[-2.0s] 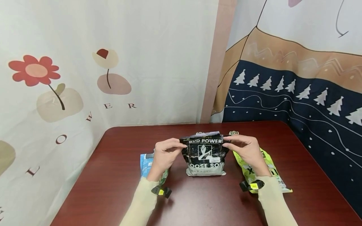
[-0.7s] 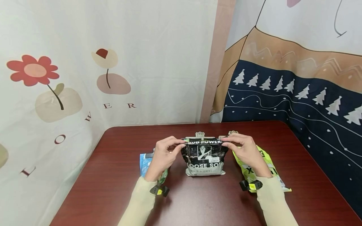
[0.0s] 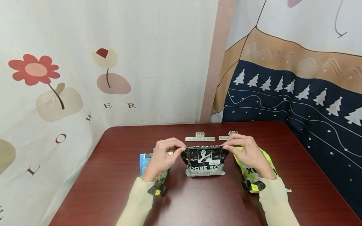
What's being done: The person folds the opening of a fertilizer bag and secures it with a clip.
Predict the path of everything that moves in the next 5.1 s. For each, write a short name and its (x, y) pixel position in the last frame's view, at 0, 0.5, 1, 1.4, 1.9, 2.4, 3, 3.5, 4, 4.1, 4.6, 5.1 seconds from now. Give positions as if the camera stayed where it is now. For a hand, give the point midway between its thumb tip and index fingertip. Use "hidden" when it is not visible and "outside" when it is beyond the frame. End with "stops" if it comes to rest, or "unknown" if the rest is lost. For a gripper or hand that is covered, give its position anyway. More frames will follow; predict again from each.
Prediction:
left hand: (180, 149) (186, 150) (197, 152) (199, 154) (196, 155) (193, 153) (188, 153) (188, 152) (181, 152) (181, 151) (180, 152) (176, 153)
right hand: (219, 148) (216, 151) (204, 153) (202, 155) (202, 155) (206, 154) (208, 152) (210, 152) (216, 151) (216, 151) (216, 152) (219, 154)

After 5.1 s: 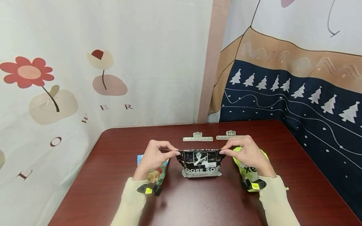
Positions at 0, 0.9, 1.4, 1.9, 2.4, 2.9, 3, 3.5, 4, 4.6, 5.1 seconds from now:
right hand: (216, 153) (216, 145) (211, 139) (205, 136) (200, 135) (195, 135) (195, 136) (194, 138) (191, 137) (196, 137) (200, 135)

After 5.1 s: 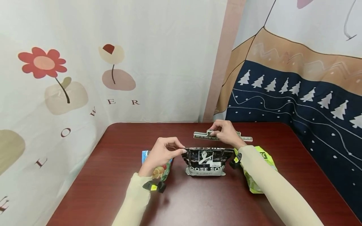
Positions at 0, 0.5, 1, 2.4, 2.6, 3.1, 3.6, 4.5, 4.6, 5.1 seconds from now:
pale green crown-handled bag clip: (208, 135) (211, 133) (212, 135) (205, 148) (205, 148) (204, 148) (206, 148) (209, 147) stops
right hand: (205, 133) (211, 130) (213, 133) (206, 147) (206, 147) (203, 148) (203, 149) (219, 151) stops

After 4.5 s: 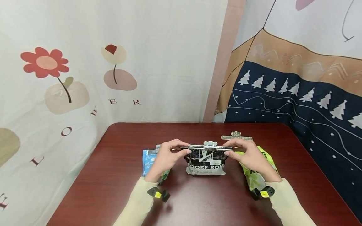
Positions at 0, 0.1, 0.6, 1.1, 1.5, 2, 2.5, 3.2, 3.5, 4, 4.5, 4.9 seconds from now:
black and white fertilizer bag: (206, 161) (206, 161) (205, 160) (203, 161) (201, 164) (200, 166) stops
pale green crown-handled bag clip: (210, 146) (210, 146) (209, 144) (205, 141) (202, 140) (200, 144) stops
left hand: (186, 149) (186, 148) (184, 146) (182, 144) (180, 144) (179, 148) (179, 150) (177, 149) (185, 146) (209, 145) (225, 148) (228, 150)
right hand: (219, 150) (220, 151) (220, 149) (215, 144) (211, 144) (208, 148) (208, 148) (208, 147) (215, 140) (236, 137) (259, 146) (266, 150)

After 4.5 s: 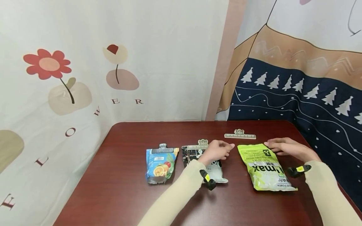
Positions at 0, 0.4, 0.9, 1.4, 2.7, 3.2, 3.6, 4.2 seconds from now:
lime green fertilizer bag: (265, 167) (265, 167) (265, 167) (264, 167) (260, 159) (259, 156) stops
left hand: (228, 146) (232, 148) (239, 155) (240, 157) (239, 146) stops
right hand: (262, 144) (270, 148) (268, 156) (266, 157) (268, 145) (272, 145) (273, 147) (275, 147)

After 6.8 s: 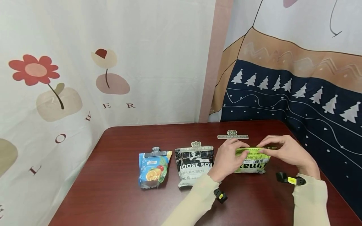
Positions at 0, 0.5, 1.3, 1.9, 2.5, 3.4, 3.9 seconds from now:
left hand: (245, 150) (247, 151) (242, 151) (239, 151) (236, 151) (232, 151) (232, 149)
right hand: (254, 150) (251, 151) (256, 151) (257, 151) (261, 151) (266, 150) (266, 151)

